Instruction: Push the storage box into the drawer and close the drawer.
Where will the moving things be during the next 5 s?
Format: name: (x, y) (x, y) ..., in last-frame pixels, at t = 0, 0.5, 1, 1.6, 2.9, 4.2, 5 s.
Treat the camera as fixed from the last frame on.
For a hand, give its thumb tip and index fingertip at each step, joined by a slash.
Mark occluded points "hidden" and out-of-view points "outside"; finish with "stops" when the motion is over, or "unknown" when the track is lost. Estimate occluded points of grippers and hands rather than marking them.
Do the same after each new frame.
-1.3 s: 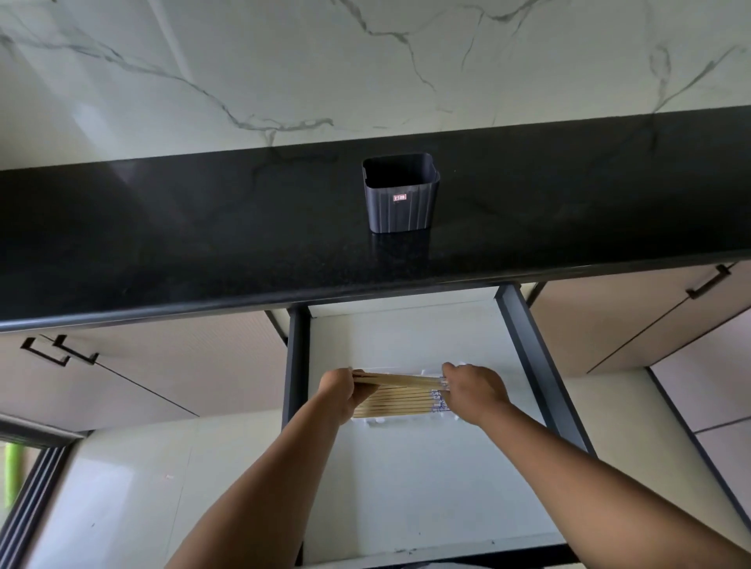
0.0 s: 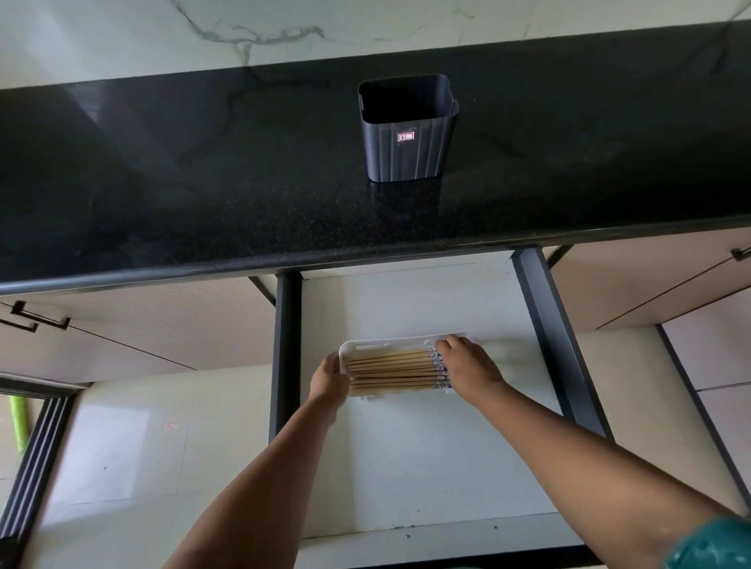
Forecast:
bunch of wooden chopsticks with blue-patterned ends: (398, 367) (410, 368) (410, 368) (410, 368) (411, 368) (408, 369) (414, 373)
left hand: (340, 381)/(350, 358) (341, 360)/(344, 364) (341, 358)/(331, 372) (344, 365)/(331, 377) (345, 337)/(338, 356) (330, 349)/(337, 374) (344, 389)/(351, 374)
right hand: (456, 365)/(439, 344) (495, 355)/(488, 343) (494, 347)/(478, 364) (494, 346)/(482, 369) (492, 322)/(480, 339) (503, 341)/(493, 366) (490, 373)/(482, 359)

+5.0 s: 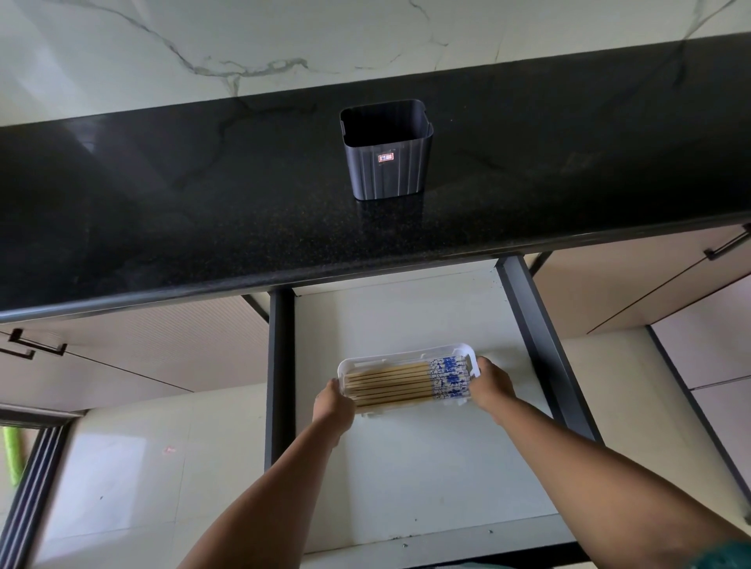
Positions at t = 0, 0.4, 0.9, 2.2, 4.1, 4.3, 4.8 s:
bunch of wooden chopsticks with blue-patterned ends: (406, 382) (408, 383) (407, 384) (420, 439) hidden hidden hidden
white plastic storage box: (408, 380) (409, 381) (408, 381) (422, 440) hidden hidden hidden
kitchen drawer with black handle: (421, 407) (421, 407) (421, 407) (421, 407) (407, 310) (406, 293) (408, 279)
left hand: (338, 401)/(345, 386) (345, 400)/(333, 367) (342, 392)/(345, 372) (351, 488)/(358, 470) (353, 327)/(344, 330) (360, 296)/(362, 289) (386, 293)/(377, 271)
right hand: (480, 378)/(472, 366) (471, 364)/(481, 341) (471, 365)/(480, 345) (531, 475)/(526, 464) (466, 335)/(473, 314) (463, 309)/(484, 276) (442, 293)/(448, 260)

